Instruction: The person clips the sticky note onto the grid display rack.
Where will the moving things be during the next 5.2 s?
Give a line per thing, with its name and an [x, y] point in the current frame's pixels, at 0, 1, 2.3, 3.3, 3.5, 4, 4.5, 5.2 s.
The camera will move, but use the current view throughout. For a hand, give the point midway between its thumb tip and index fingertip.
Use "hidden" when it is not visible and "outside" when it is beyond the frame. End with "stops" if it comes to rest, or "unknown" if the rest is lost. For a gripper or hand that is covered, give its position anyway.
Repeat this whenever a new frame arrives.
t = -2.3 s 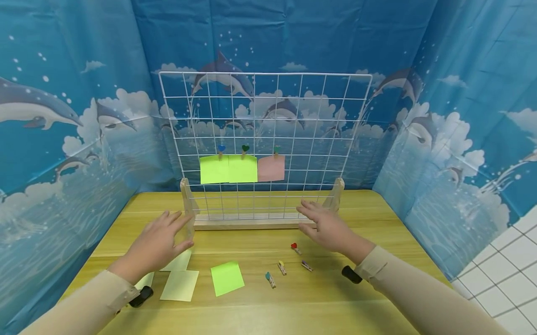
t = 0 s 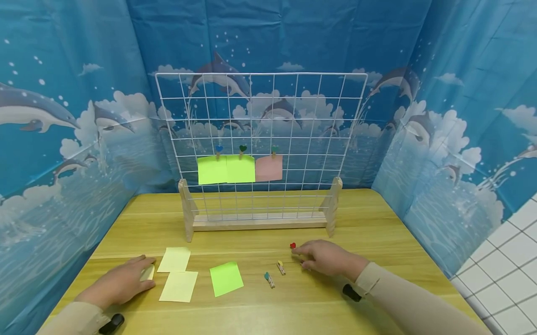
pale yellow sticky note: [147, 274] [147, 274] [135, 282] [138, 282] [138, 282] [139, 278] [152, 266] [192, 245]
purple heart clothespin: hidden hidden hidden hidden hidden [312, 245] [318, 236] [325, 229]
left hand: [165, 271] [145, 273] [143, 274] [144, 277] [142, 275] [140, 264] [150, 252] [184, 235]
right hand: [304, 259] [308, 265] [307, 265] [309, 266] [310, 263] [317, 247] [322, 238] [330, 231]

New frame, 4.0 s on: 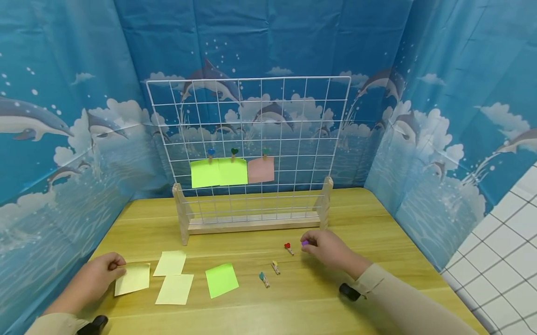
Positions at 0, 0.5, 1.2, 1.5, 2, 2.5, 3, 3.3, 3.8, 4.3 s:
pale yellow sticky note: [133, 279] [145, 266] [181, 245] [200, 234] [229, 212] [252, 197] [269, 186] [276, 183] [282, 176] [286, 174]
purple heart clothespin: [305, 244] [310, 234] [316, 228] [315, 224] [315, 214] [316, 206] [319, 197] [320, 192] [319, 184] [316, 178]
left hand: [135, 268] [146, 255] [178, 237] [197, 226] [229, 204] [252, 189] [269, 177] [277, 169] [283, 163] [286, 160]
right hand: [310, 246] [315, 236] [322, 229] [323, 224] [325, 213] [326, 206] [328, 197] [330, 192] [329, 184] [327, 179]

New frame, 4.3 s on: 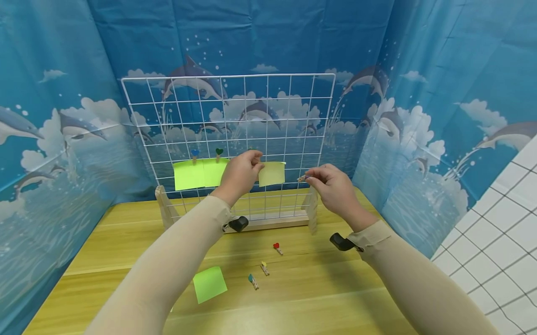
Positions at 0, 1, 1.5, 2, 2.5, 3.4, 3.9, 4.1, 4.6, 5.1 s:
purple heart clothespin: [303, 177] [297, 168] [290, 161] [282, 157] [278, 155] stops
right hand: [314, 178] [308, 168] [300, 160] [292, 155] [286, 152] stops

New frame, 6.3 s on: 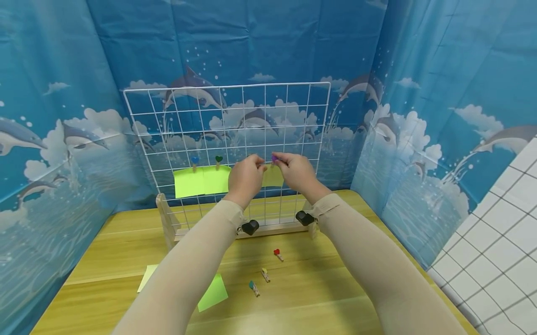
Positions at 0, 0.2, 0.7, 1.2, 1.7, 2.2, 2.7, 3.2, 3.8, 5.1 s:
left hand: [273, 164] [273, 164] [273, 165] [274, 165] [273, 164] [272, 168] [249, 187] [211, 213] [183, 237] [163, 266]
right hand: [281, 156] [281, 156] [280, 156] [279, 157] [278, 157] [279, 157] [281, 158] [283, 179] [282, 221] [281, 246]

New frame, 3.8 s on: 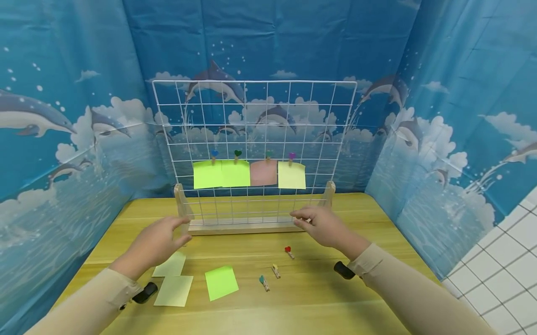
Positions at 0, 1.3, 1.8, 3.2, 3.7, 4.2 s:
left hand: [201, 228] [179, 255] [180, 258] stops
right hand: [299, 219] [294, 244] [295, 246] [296, 253] stops

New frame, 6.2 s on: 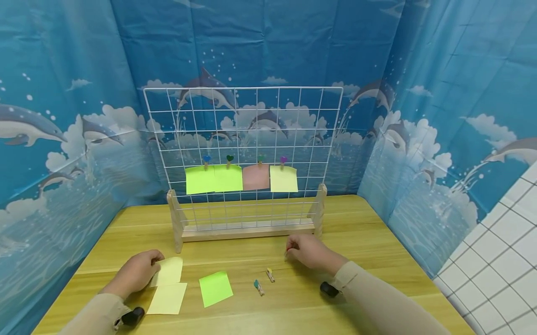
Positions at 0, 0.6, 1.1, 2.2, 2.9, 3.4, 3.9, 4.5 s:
pale yellow sticky note: [168, 271] [167, 266] [174, 256] [220, 236] [260, 215] [276, 202] [290, 192] [302, 184]
red heart clothespin: [287, 253] [295, 246] [303, 240] [316, 228] [323, 221] [326, 217] [331, 213] [336, 209]
left hand: [171, 263] [169, 255] [177, 246] [221, 224] [261, 204] [276, 192] [291, 181] [302, 173]
right hand: [296, 252] [304, 245] [312, 238] [325, 226] [332, 219] [337, 216] [342, 213] [346, 209]

